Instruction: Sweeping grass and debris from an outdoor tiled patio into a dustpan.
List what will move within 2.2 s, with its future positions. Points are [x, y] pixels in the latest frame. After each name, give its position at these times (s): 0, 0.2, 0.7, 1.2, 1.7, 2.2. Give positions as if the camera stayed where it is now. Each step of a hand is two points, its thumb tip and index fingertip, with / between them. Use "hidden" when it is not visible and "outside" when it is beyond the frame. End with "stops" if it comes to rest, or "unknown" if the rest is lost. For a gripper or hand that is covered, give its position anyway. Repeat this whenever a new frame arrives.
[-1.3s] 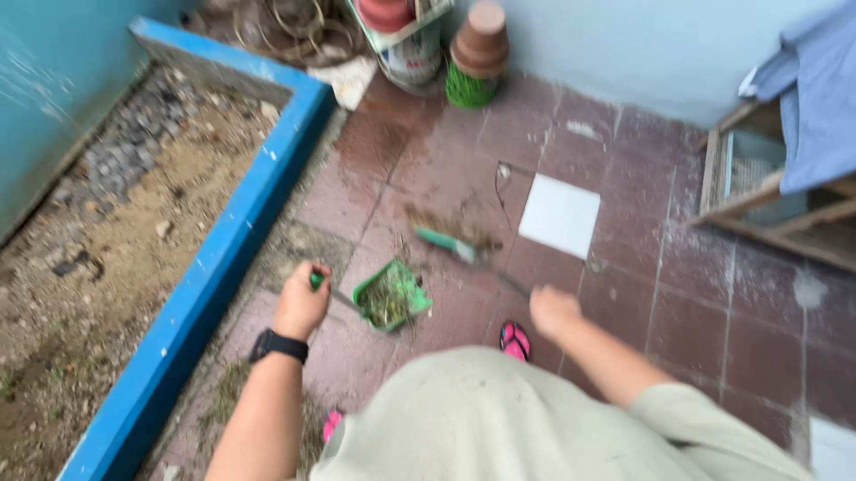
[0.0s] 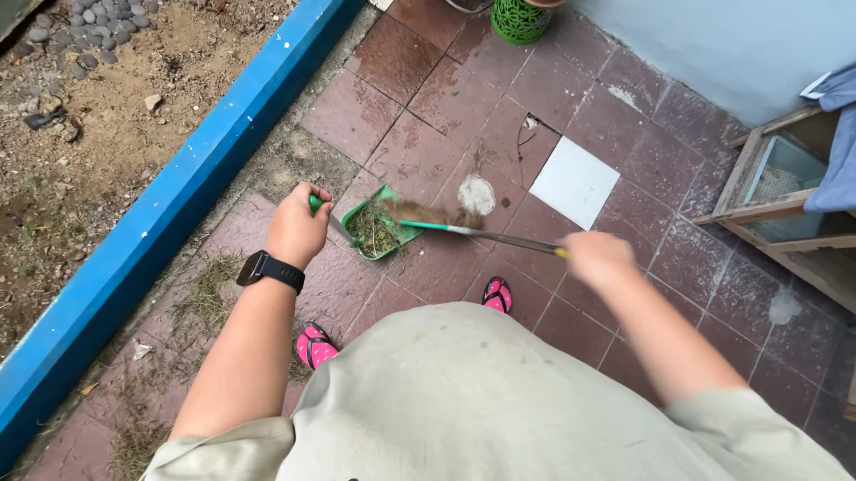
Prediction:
green long-handled dustpan: [377, 224] [378, 228] [376, 236] [365, 255] [349, 244] [378, 243]
broom with green head: [465, 231] [474, 216] [479, 184] [344, 168] [345, 198] [456, 212]
left hand: [329, 210]/[327, 206] [330, 206]/[330, 202] [335, 207]/[333, 203] [317, 277]/[315, 271] [314, 289]/[309, 284] [341, 239]/[337, 234]
right hand: [577, 258]/[567, 257] [635, 273]/[628, 254] [607, 279]/[611, 265] [480, 251]/[471, 221] [432, 234]/[421, 222] [539, 259]/[534, 246]

